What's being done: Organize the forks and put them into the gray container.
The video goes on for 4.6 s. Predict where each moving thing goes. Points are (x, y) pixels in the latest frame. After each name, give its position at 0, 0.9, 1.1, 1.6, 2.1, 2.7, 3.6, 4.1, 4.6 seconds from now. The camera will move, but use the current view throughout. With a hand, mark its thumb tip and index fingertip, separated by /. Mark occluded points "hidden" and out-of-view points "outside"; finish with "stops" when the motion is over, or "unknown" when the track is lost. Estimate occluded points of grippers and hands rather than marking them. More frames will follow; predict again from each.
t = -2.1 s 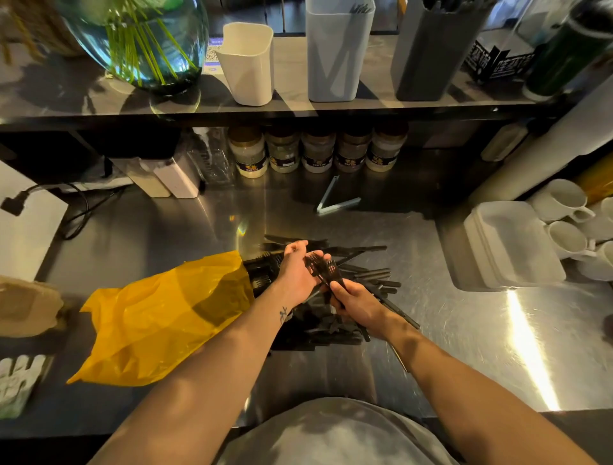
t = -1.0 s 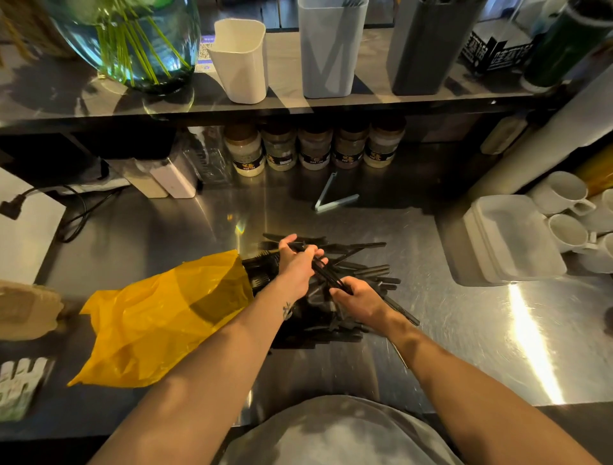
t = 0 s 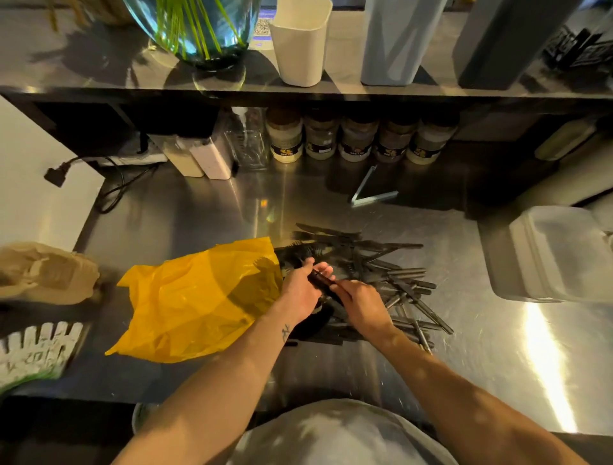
bunch of black plastic forks: (318, 280) (271, 275) (273, 275) (288, 271) (318, 261) (332, 272) (331, 264) (342, 257) (351, 232)
left hand: (312, 266)/(317, 263) (274, 260)/(278, 258) (276, 261)/(280, 260) (294, 258)/(299, 256) (326, 257)/(328, 251) (336, 252)/(341, 253) (330, 231)/(332, 244) (344, 224)/(346, 239) (368, 228)/(363, 246)
right hand: (334, 285)/(333, 292) (303, 272)/(321, 265) (312, 266)/(320, 266) (330, 255)/(327, 249) (334, 261)/(323, 257) (338, 274)/(335, 265) (365, 260)/(338, 272) (388, 252)/(352, 256) (380, 227)/(348, 243)

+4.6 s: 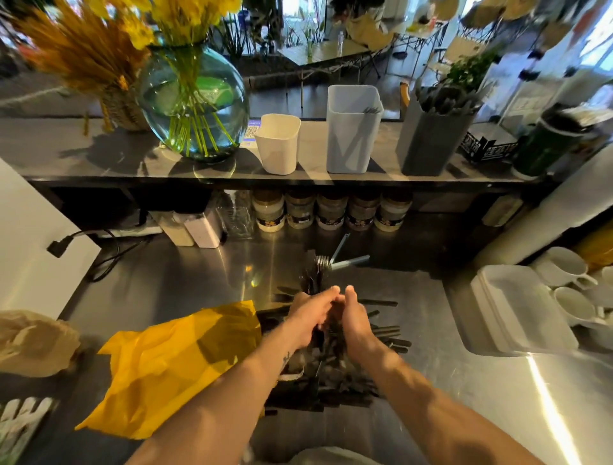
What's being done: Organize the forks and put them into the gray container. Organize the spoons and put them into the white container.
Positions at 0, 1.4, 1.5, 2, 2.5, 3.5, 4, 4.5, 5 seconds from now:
bunch of black plastic forks: (323, 292) (363, 168) (368, 144) (392, 54) (368, 91) (352, 102) (352, 102) hidden hidden
left hand: (338, 289)/(334, 305) (365, 208)/(346, 194) (360, 185)/(344, 175) (336, 100)/(340, 86) (344, 108)/(343, 94) (360, 195)/(355, 157) (356, 334)/(355, 309) (368, 395)/(366, 382) (366, 395)/(365, 392)
right hand: (349, 287)/(322, 303) (351, 155)/(357, 155) (361, 124)/(366, 124) (390, 26)/(393, 36) (355, 84)/(360, 77) (373, 173)/(370, 155) (378, 346)/(379, 331) (396, 405)/(402, 384) (377, 401)/(391, 364)

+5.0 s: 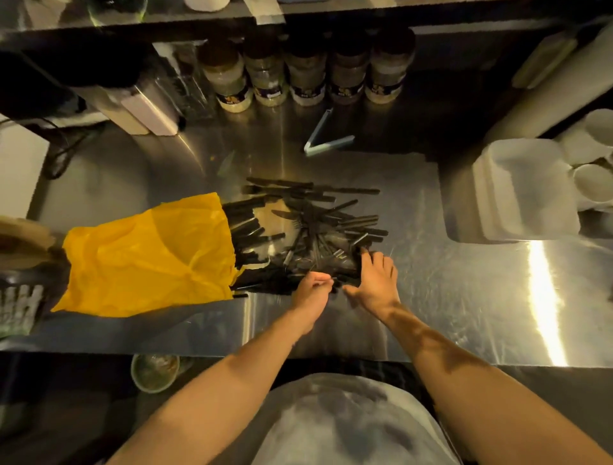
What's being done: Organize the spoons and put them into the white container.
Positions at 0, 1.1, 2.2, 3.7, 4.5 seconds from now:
bunch of black plastic knives: (342, 278) (351, 272) (327, 242) (351, 262) (307, 260)
left hand: (332, 280)/(331, 278) (342, 278)/(340, 272) (333, 238)/(329, 230) (366, 267)/(364, 273) (320, 248)/(323, 262)
right hand: (345, 285)/(364, 252) (368, 286)/(374, 285) (356, 257)/(352, 277) (363, 219)/(347, 218) (366, 256)/(364, 216)

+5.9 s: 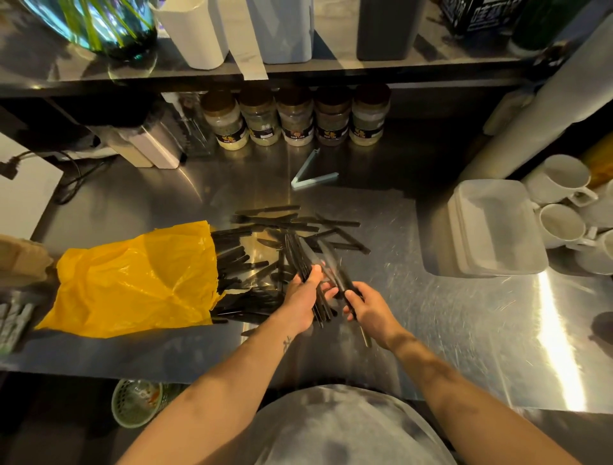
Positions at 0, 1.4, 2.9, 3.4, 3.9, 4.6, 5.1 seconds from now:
bunch of black plastic knives: (306, 273) (288, 280) (264, 235) (294, 151) outside outside outside
left hand: (319, 270)/(321, 270) (297, 270)/(299, 269) (274, 273)/(281, 252) (307, 193)/(302, 166) (348, 30)/(336, 3) outside outside
right hand: (348, 292)/(340, 290) (313, 310)/(306, 293) (236, 237)/(250, 234) (281, 144)/(289, 154) outside outside outside

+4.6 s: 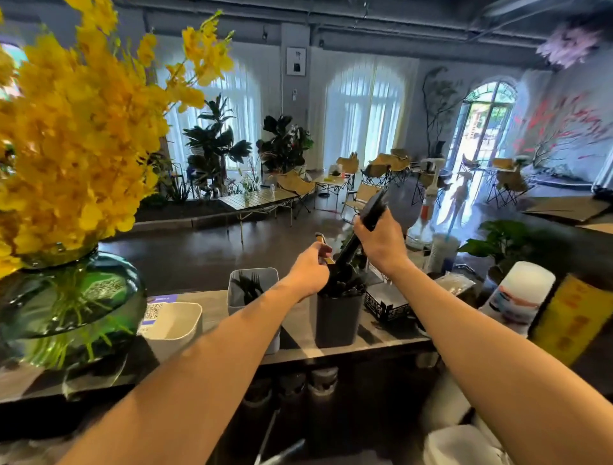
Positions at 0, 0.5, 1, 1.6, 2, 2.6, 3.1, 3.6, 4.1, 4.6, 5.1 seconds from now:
bunch of black plastic knives: (356, 235) (341, 260) (342, 260) (336, 254) (334, 252) (334, 253) (335, 259) (336, 276) (337, 274) (336, 282) (334, 284)
left hand: (320, 271)/(332, 258) (326, 277)/(330, 261) (328, 288)/(329, 261) (324, 271)/(321, 247) (321, 254)/(314, 223) (330, 248)/(329, 230) (332, 252)/(334, 245) (334, 260)/(337, 261) (333, 258)/(338, 254) (326, 301)/(323, 271) outside/(265, 425)
right hand: (354, 218)/(361, 220) (329, 263)/(339, 259) (347, 263)/(359, 234) (342, 251)/(351, 221) (343, 246)/(347, 220) (337, 244)/(334, 227) (342, 245)/(329, 242) (338, 259)/(331, 267) (340, 257)/(335, 263) (351, 287)/(345, 271) (307, 458)/(299, 426)

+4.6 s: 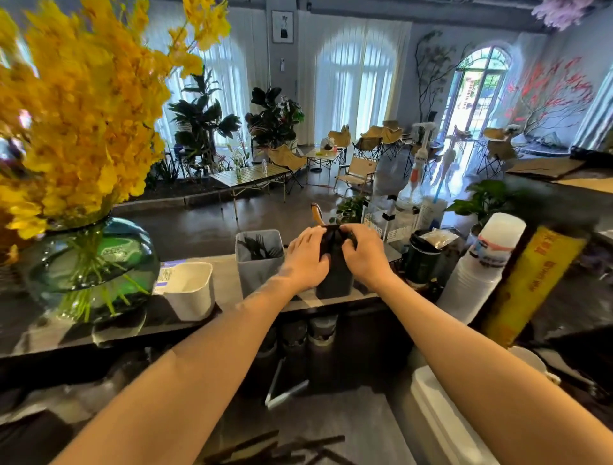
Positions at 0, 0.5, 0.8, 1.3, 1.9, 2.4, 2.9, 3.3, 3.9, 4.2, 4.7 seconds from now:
left hand: (325, 257)/(322, 231) (279, 399)/(276, 361) outside/(247, 464) outside outside outside outside outside outside outside outside
right hand: (348, 242)/(342, 229) (314, 383)/(306, 359) outside outside outside outside outside outside outside outside outside

